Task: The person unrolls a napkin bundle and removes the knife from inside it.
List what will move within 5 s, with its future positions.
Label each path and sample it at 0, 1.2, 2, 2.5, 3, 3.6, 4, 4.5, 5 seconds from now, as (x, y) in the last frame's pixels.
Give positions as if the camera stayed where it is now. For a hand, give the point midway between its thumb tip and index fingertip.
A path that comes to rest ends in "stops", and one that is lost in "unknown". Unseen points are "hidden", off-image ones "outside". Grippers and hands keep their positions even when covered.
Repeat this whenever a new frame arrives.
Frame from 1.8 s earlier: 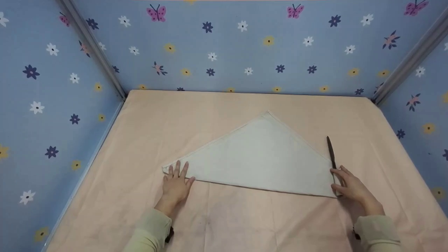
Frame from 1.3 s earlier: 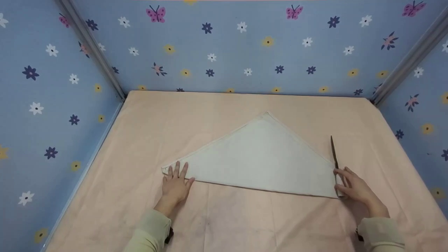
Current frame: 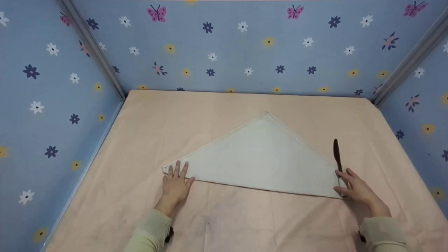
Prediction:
black knife: (339, 165) (345, 166) (345, 167) (347, 168) (349, 168) (354, 168) (358, 171) stops
right hand: (330, 176) (339, 177) (337, 179) (339, 179) (344, 178) (350, 178) (355, 181) (354, 180) (367, 178)

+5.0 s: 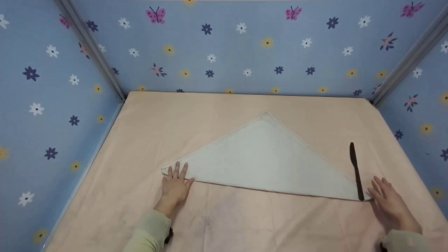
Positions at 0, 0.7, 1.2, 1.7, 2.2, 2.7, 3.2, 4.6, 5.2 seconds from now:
right hand: (366, 178) (371, 182) (370, 175) (367, 172) (362, 174) (358, 176) (356, 178) (352, 182) (356, 182)

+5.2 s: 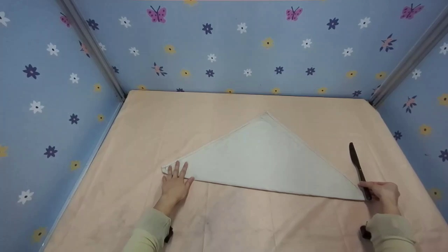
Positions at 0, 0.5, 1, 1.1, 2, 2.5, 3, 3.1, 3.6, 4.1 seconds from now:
black knife: (360, 172) (359, 171) (356, 165) (354, 163) (330, 144) (320, 136) (316, 132) (316, 132) (316, 133) hidden
right hand: (355, 182) (355, 179) (351, 172) (349, 170) (327, 152) (317, 143) (312, 138) stops

